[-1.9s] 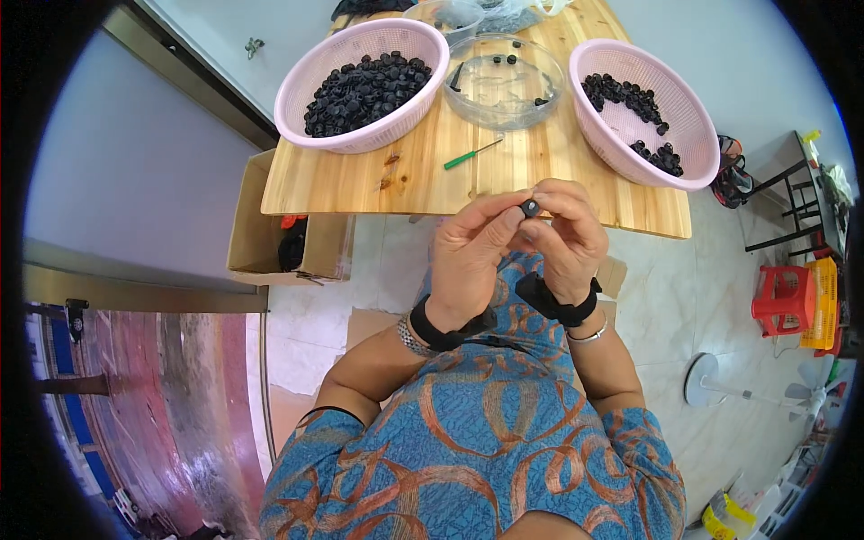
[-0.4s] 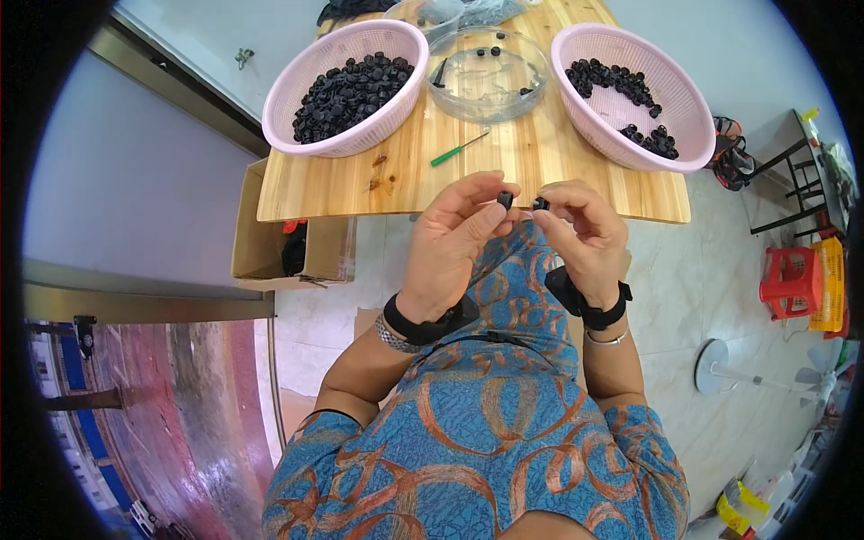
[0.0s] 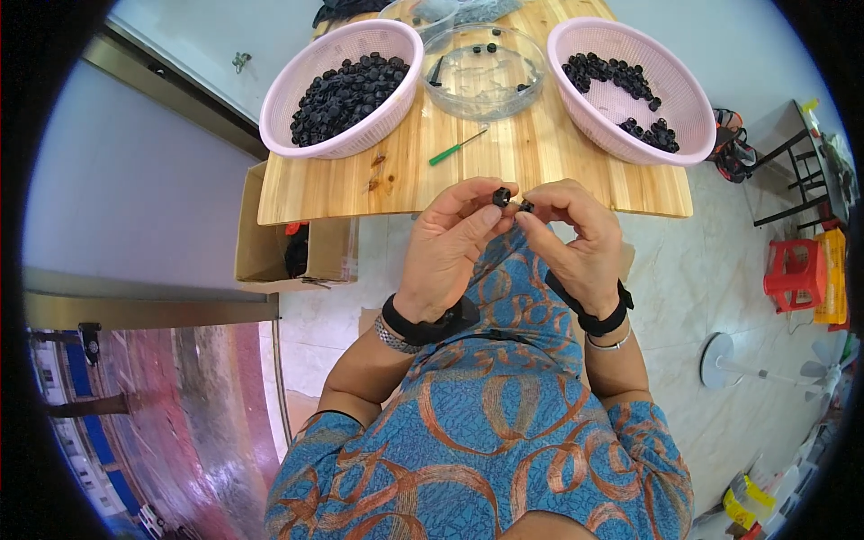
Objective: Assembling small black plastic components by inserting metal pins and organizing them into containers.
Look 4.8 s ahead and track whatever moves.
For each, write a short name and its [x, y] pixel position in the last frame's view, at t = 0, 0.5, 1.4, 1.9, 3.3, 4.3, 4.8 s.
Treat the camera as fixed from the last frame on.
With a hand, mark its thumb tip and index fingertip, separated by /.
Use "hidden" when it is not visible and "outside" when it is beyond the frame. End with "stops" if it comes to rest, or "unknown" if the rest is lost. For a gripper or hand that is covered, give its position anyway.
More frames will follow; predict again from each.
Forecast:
black plastic cap: [501, 197] [495, 194] [506, 195] [513, 201] [519, 234] hidden hidden
left hand: [488, 209]/[495, 181] [477, 200]/[487, 178] [493, 205]/[498, 184] [499, 211]/[505, 192] [496, 236]/[509, 226] [310, 60]/[315, 43] [415, 38]/[415, 35]
right hand: [529, 218]/[532, 199] [517, 216]/[523, 197] [524, 218]/[535, 202] [526, 224]/[540, 208] [529, 261]/[544, 222] [558, 220]/[558, 187] [576, 229]/[576, 203]

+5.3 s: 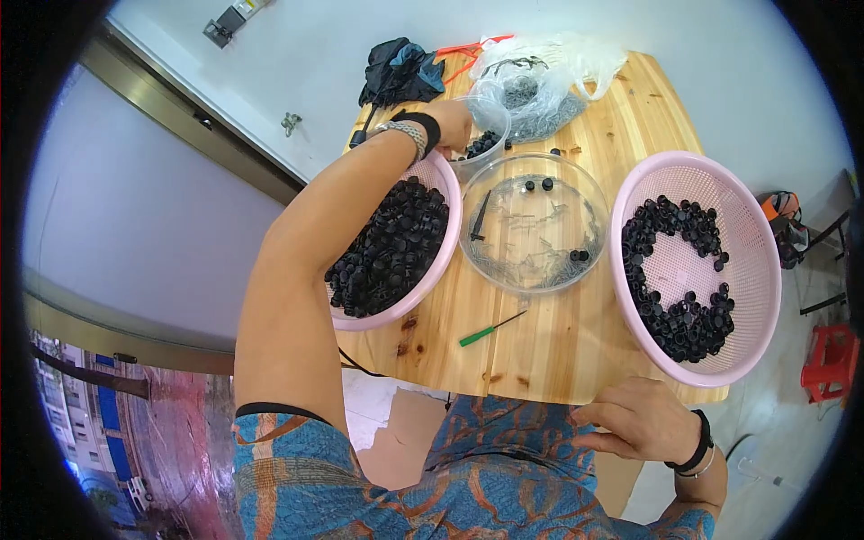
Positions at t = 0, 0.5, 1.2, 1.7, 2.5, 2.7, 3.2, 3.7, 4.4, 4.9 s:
small round black plastic component: hidden [459, 143] [450, 418] [435, 392] [467, 394] [480, 401] [487, 412] [490, 412] [493, 420] [497, 420]
thin metal pin: hidden hidden hidden hidden [474, 397] [481, 414] [490, 418] [501, 414] hidden hidden
left hand: [458, 147]/[457, 147] [448, 147]/[465, 138] [438, 419]/[452, 412] [421, 395]/[432, 381] [452, 398]/[463, 382] [463, 405]/[473, 390] [474, 418]/[482, 402] [474, 418]/[484, 400] [480, 421]/[488, 402] [483, 423]/[491, 405]
right hand: [584, 443]/[590, 417] [557, 448]/[567, 422] [529, 256]/[533, 234] [538, 241]/[540, 239] [487, 401]/[480, 387] [494, 419]/[485, 407] [505, 422]/[499, 412] [511, 417]/[515, 393] [506, 428]/[503, 418] [511, 426]/[510, 416]

